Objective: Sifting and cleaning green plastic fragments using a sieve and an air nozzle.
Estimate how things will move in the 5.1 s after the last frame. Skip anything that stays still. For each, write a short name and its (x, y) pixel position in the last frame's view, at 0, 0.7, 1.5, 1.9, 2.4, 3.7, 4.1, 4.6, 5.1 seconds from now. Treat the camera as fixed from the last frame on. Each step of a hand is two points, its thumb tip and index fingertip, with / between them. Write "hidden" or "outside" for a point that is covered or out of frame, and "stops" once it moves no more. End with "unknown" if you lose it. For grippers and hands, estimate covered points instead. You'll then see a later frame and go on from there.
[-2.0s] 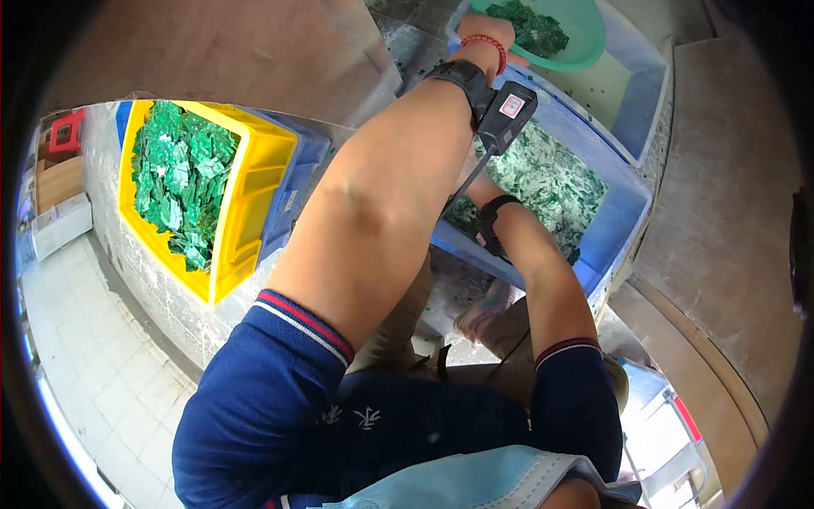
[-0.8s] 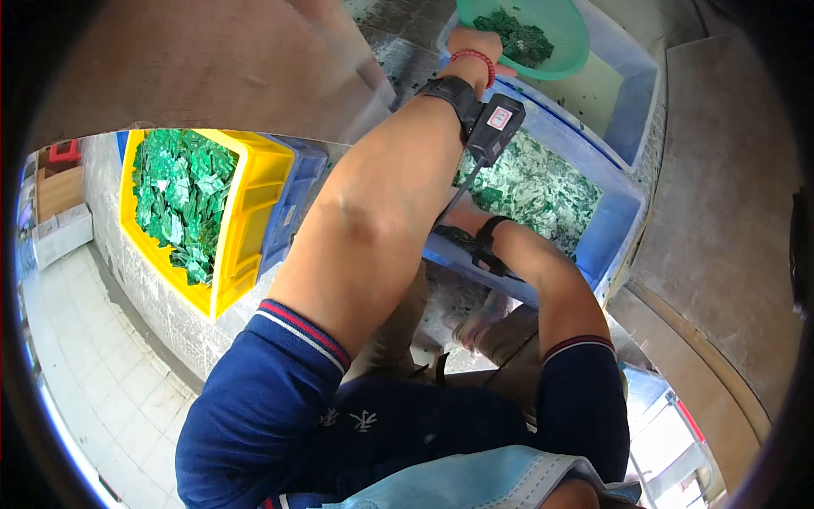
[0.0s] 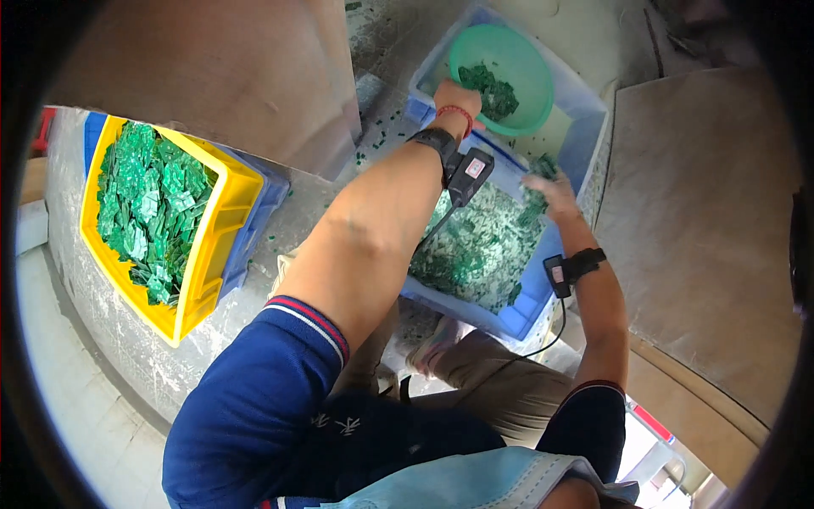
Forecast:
handful of green plastic fragments: hidden hidden hidden hidden hidden hidden hidden (470, 241) (506, 222)
left hand: (476, 95)/(466, 93) (471, 92)/(468, 95) (472, 94)/(467, 103) (470, 103)/(464, 109) (467, 86)/(471, 98) (466, 118)/(445, 110) (465, 113)/(445, 110) (460, 115)/(444, 111) (467, 122)/(447, 112)
right hand: (527, 181)/(540, 161) (485, 209)/(482, 183) (427, 274)/(405, 263) (455, 290)/(428, 266) (455, 288)/(432, 264) (450, 292)/(437, 260) (450, 292)/(437, 264) (471, 265)/(464, 237) (501, 234)/(511, 213)

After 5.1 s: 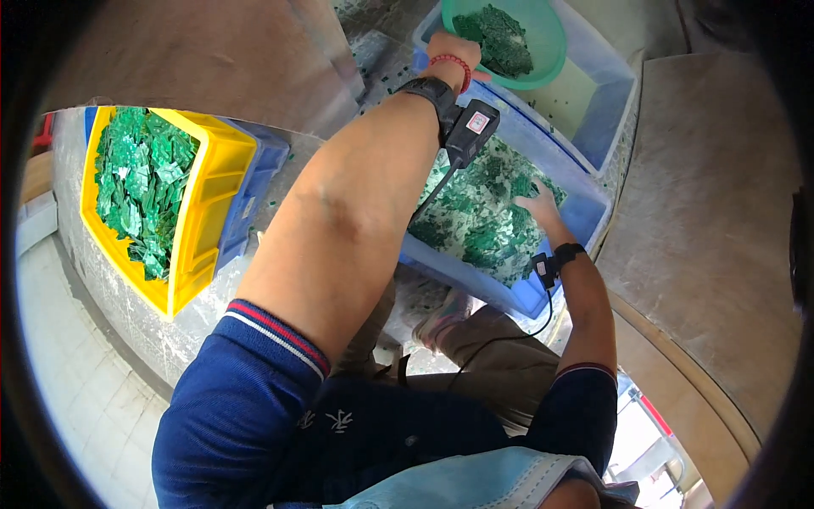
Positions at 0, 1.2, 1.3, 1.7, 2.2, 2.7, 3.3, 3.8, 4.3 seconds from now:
round green plastic sieve: (505, 36) (507, 35) (506, 35) (507, 35) (505, 36) (505, 32) (515, 42) (515, 51) (514, 50)
handful of green plastic fragments: hidden hidden hidden (490, 208) (488, 213) (551, 187) hidden hidden hidden
left hand: (481, 77)/(458, 67) (476, 43)/(462, 44) (480, 78)/(458, 63) (485, 66)/(471, 50) (476, 53)/(458, 46) (481, 48)/(461, 42) (484, 69)/(465, 67) (471, 69)/(455, 62) (472, 73)/(456, 61)
right hand: (518, 202)/(529, 179) (517, 211)/(533, 184) (506, 212)/(535, 182) (481, 240)/(500, 196) (483, 236)/(495, 204) (539, 200)/(546, 184) (553, 127)/(551, 125) (476, 260)/(504, 225) (472, 271)/(481, 250)

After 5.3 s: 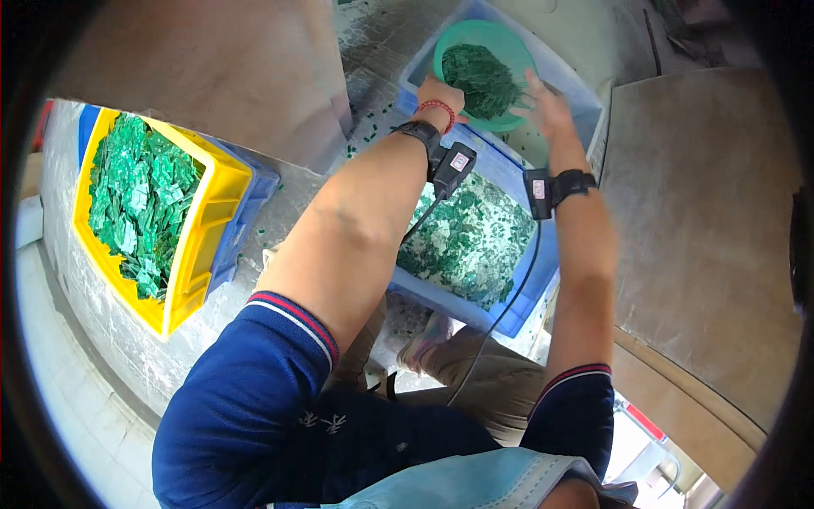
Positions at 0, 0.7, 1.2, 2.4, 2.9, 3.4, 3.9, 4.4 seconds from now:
round green plastic sieve: (485, 75) (553, 103) (569, 107) (551, 91) (541, 98) (529, 105) (539, 111) (532, 110)
left hand: (465, 98)/(448, 86) (522, 79)/(498, 67) (491, 84)/(475, 65) (473, 68)/(456, 52) (468, 60)/(450, 42) (465, 56)/(452, 42) (469, 55)/(456, 42) (468, 59)/(456, 48)
right hand: (529, 76)/(527, 82) (532, 147)/(540, 145) (562, 152)/(561, 150) (523, 142)/(535, 145) (533, 154)/(541, 146) (528, 158)/(530, 156) (535, 162)/(542, 158) (522, 161)/(530, 154)

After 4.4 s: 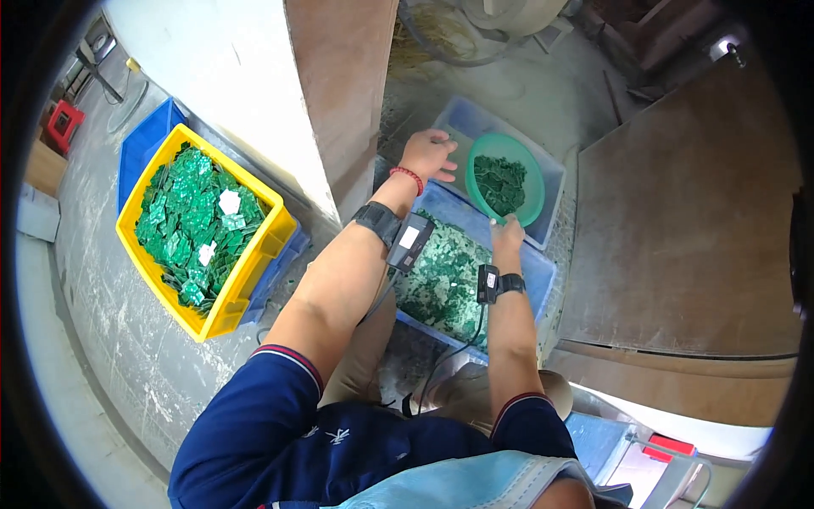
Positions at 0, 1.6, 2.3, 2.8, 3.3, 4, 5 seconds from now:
round green plastic sieve: (505, 179) (536, 190) (493, 179) (478, 174) (480, 165) (490, 107) (534, 168)
orange air blow gun: hidden (498, 471) (498, 471) (498, 473) (496, 486) (522, 296) (582, 246)
left hand: (455, 143)/(448, 138) (484, 236)/(479, 210) (459, 187)/(455, 187) (443, 198)/(447, 177) (455, 187)/(452, 197) (470, 132)/(476, 143) (494, 185)/(496, 171)
right hand: (501, 220)/(507, 214) (669, 439)/(670, 421) (475, 480)/(475, 477) (493, 459)/(501, 460) (500, 482)/(504, 483) (506, 293)/(525, 274) (559, 242)/(561, 254)

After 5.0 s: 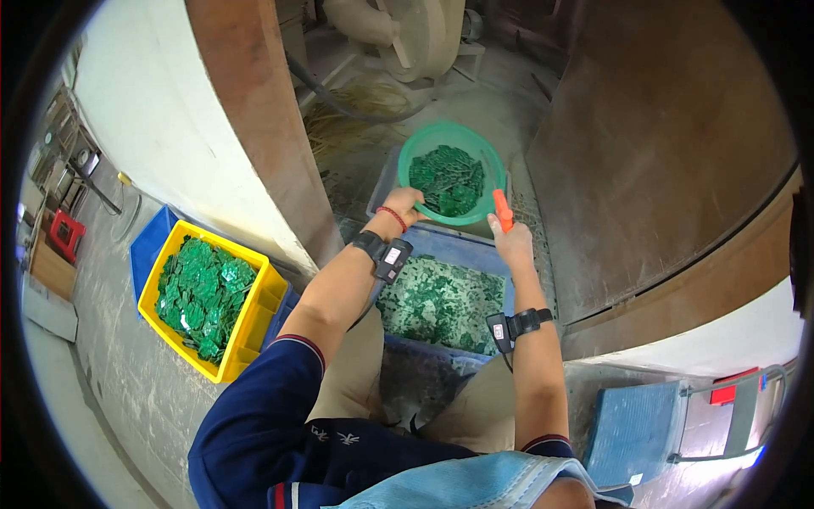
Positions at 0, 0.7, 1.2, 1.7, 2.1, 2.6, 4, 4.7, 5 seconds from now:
round green plastic sieve: (452, 173) (407, 158) (421, 172) (424, 171) (412, 185) (412, 182) (423, 185) (418, 180) (428, 181)
orange air blow gun: (504, 211) (482, 240) (476, 232) (472, 231) (483, 228) (483, 231) (478, 230) (475, 242) (464, 239)
left hand: (423, 198)/(424, 189) (393, 188)/(391, 179) (403, 200)/(401, 193) (406, 198)/(403, 190) (395, 209)/(397, 201) (390, 205)/(391, 201) (401, 205)/(402, 195) stops
right hand: (490, 220)/(503, 233) (480, 256)/(497, 263) (477, 246)/(496, 252) (470, 250)/(484, 246) (482, 246)/(496, 245) (483, 247)/(498, 251) (476, 247)/(489, 247) (477, 256)/(494, 260) (464, 255)/(483, 258)

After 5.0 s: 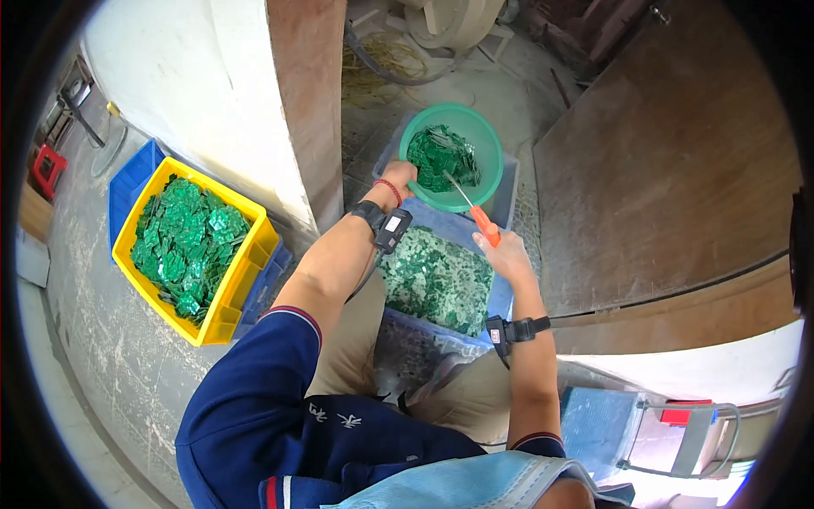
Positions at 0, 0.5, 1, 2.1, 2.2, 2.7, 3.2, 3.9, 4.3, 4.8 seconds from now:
round green plastic sieve: (452, 157) (451, 157) (439, 174) (449, 160) (447, 157) (440, 157) (442, 154) (451, 165) (456, 153) (452, 143)
orange air blow gun: (486, 225) (498, 223) (519, 221) (511, 226) (514, 226) (518, 223) (517, 226) (499, 229) (522, 222) (531, 222)
left hand: (419, 177)/(418, 167) (419, 180)/(420, 170) (411, 194)/(409, 193) (415, 180)/(414, 171) (412, 178)/(412, 168) (408, 175)/(411, 164) (403, 181)/(409, 172) (414, 184)/(415, 170) (416, 175)/(415, 165) (410, 171)/(408, 167)
right hand: (479, 239)/(493, 245) (491, 239)/(503, 244) (508, 232)/(519, 241) (502, 241)/(514, 253) (504, 240)/(516, 252) (507, 238)/(517, 247) (508, 238)/(519, 244) (492, 244)/(506, 254) (510, 234)/(520, 236) (518, 233)/(526, 236)

